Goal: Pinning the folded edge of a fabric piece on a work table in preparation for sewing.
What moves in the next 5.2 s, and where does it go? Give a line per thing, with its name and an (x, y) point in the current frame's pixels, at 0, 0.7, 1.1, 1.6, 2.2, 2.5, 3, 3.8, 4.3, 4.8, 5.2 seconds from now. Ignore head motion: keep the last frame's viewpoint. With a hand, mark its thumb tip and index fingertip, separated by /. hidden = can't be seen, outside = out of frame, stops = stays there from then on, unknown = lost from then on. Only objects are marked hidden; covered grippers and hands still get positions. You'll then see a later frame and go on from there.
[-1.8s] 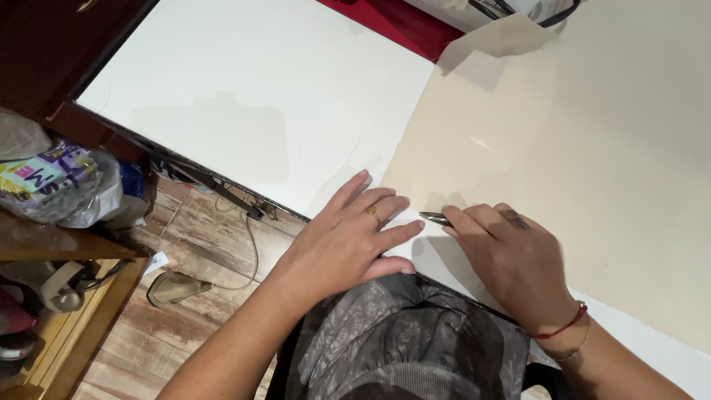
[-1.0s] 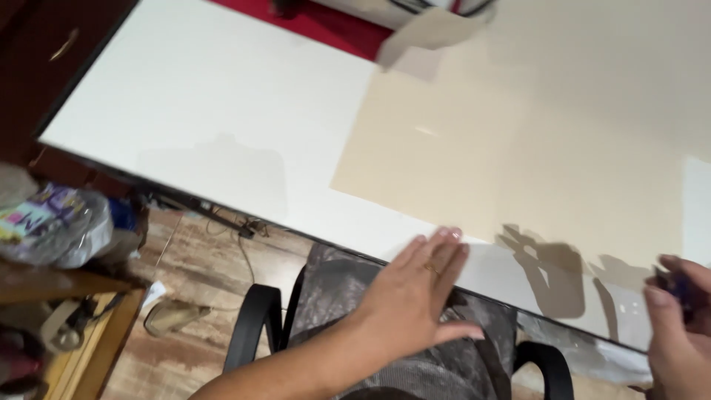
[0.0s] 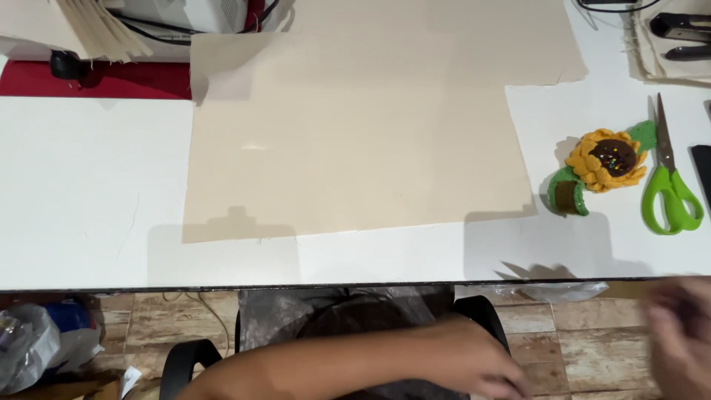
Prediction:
dark blue thread snips: (680, 302) (482, 162) (486, 202) (481, 219) (456, 219) (453, 221) (461, 250) (537, 262) (580, 269) (306, 228) (288, 226)
left hand: (531, 398)/(546, 386) outside (454, 372)/(476, 333) (438, 276)/(434, 231) (438, 273)/(434, 233) (437, 276)/(435, 236) (421, 286)/(430, 261) (200, 224)/(201, 190) (232, 235)/(241, 204) (275, 284)/(280, 239) (273, 284)/(279, 242)
right hand: (630, 298)/(629, 290) (460, 166)/(441, 156) (473, 213)/(476, 191) (484, 223)/(466, 199) (468, 222)/(452, 203) (469, 225)/(454, 208) (446, 255)/(420, 232) (622, 300)/(595, 278) (549, 270)/(552, 242) (322, 239)/(299, 212) (311, 234)/(291, 216)

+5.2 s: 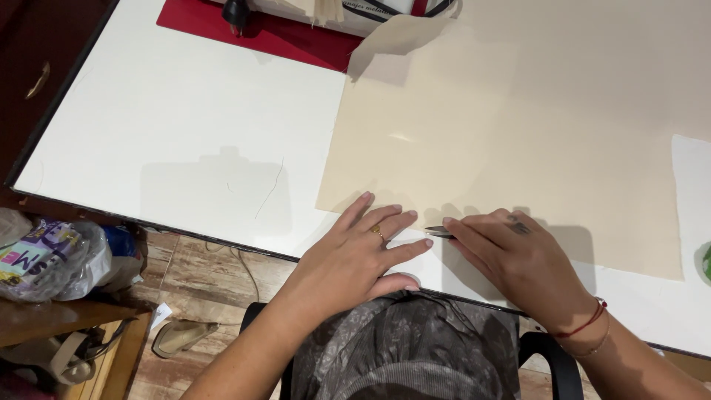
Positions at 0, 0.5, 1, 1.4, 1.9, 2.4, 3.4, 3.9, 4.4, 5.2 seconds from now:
dark blue thread snips: (447, 232) (441, 230) (414, 226) (408, 225) (535, 230) (636, 276) outside outside stops
left hand: (418, 288)/(428, 245) (408, 292)/(418, 261) (382, 268)/(386, 230) (383, 272)/(385, 236) (393, 317)/(401, 252) (565, 356)/(592, 285) outside/(522, 393) (501, 372)/(525, 368) (534, 294)/(541, 231) (512, 288)/(512, 246)
right hand: (461, 245)/(449, 222) (451, 242)/(441, 220) (433, 236)/(417, 215) (437, 229)/(412, 218) (518, 232)/(525, 206) outside outside outside outside outside

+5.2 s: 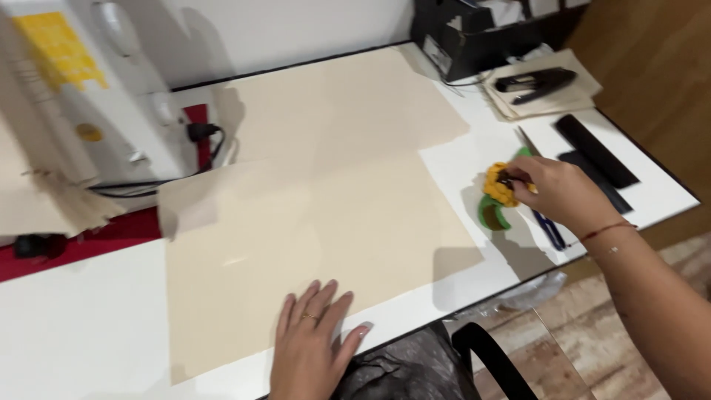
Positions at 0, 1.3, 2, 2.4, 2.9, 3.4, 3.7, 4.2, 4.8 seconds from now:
crocheted sunflower pincushion: (503, 183) (503, 183) (515, 170) (496, 186) stops
small bunch of ball-head pins: hidden hidden (523, 160) (540, 148) (376, 219) (321, 245) stops
left hand: (366, 328)/(351, 294) (361, 325)/(351, 295) (364, 327)/(352, 296) (364, 329)/(353, 298) (364, 332)/(353, 306) (365, 336)/(353, 311) (365, 335)/(355, 309) (369, 330)/(359, 304) outside/(154, 392)
right hand: (519, 185)/(514, 168) (517, 187)/(510, 177) (529, 164)/(528, 160) (542, 148)/(541, 150) (375, 217)/(376, 222) (321, 229)/(322, 234) (440, 165)/(440, 150) (514, 175)/(511, 174) (458, 195)/(447, 187)

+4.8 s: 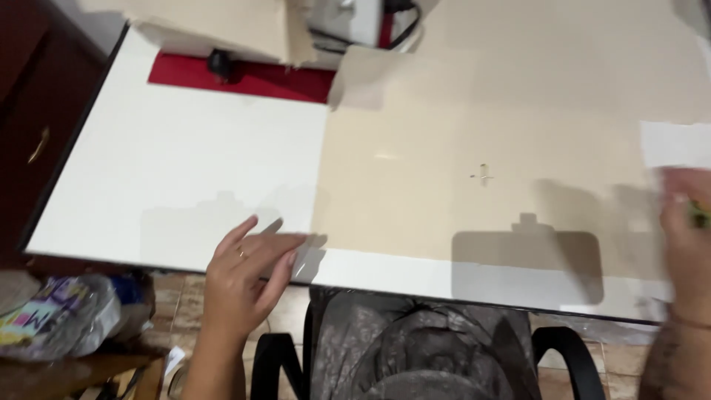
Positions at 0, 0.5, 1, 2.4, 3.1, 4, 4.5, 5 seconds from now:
beige fabric piece: (480, 158) (480, 158) (468, 161) (467, 167) (472, 167) (476, 167) stops
left hand: (290, 254)/(302, 241) (321, 262)/(330, 240) (320, 243)/(316, 244) (336, 279)/(316, 249) (359, 301)/(332, 245) (392, 313)/(364, 247) (409, 323)/(382, 249) (423, 315)/(398, 248)
right hand: (677, 194)/(666, 179) (365, 253)/(359, 247) (351, 255)/(357, 251) (339, 244)/(355, 250) (363, 245)/(375, 254) (399, 255)/(406, 254) (417, 255)/(424, 255) (439, 258)/(446, 257)

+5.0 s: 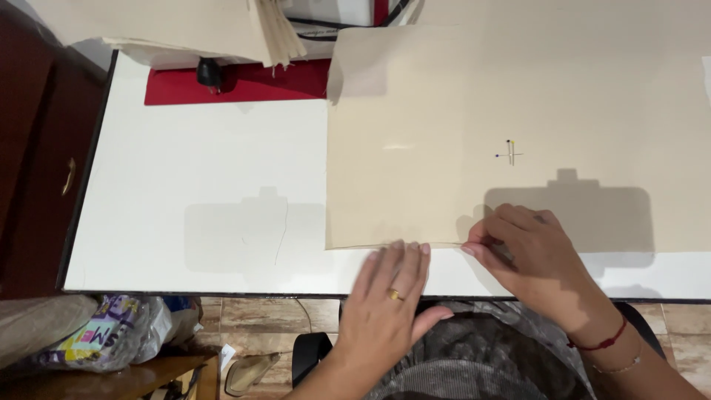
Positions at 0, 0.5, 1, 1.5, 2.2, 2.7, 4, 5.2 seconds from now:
beige fabric piece: (505, 140) (511, 139) (515, 139) (525, 139) (507, 142) (511, 145) (518, 145) (529, 141)
left hand: (456, 313)/(421, 245) (476, 313)/(448, 247) (503, 314)/(472, 249) (520, 309)/(504, 245) (496, 317)/(481, 251) (527, 325)/(500, 250) (565, 310)/(572, 254) (645, 333)/(637, 254)
right hand: (468, 249)/(477, 247) (494, 252)/(502, 247) (507, 252)/(517, 247) (525, 251)/(538, 246) (511, 255)/(527, 252) (530, 257)/(546, 253) (596, 264)/(611, 257) (649, 259)/(666, 259)

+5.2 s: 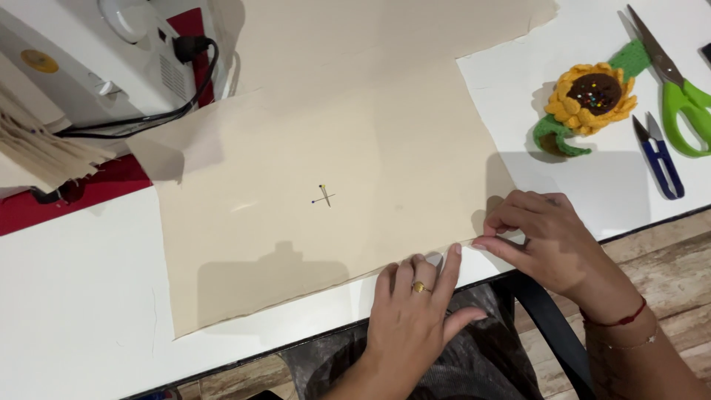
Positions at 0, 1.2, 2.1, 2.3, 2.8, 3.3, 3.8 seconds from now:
beige fabric piece: (331, 178) (338, 176) (336, 178) (336, 179) (308, 190) (263, 215) (241, 226)
left hand: (487, 314)/(454, 247) (532, 296)/(499, 230) (537, 295)/(509, 226) (539, 301)/(512, 229) (304, 335)/(290, 311) (241, 371)/(226, 354) (201, 354)/(192, 364)
right hand: (478, 244)/(493, 238) (521, 221)/(530, 222) (535, 240)/(524, 225) (554, 224)/(537, 222) (487, 258)/(470, 224) (277, 362)/(250, 359) (239, 343)/(227, 338)

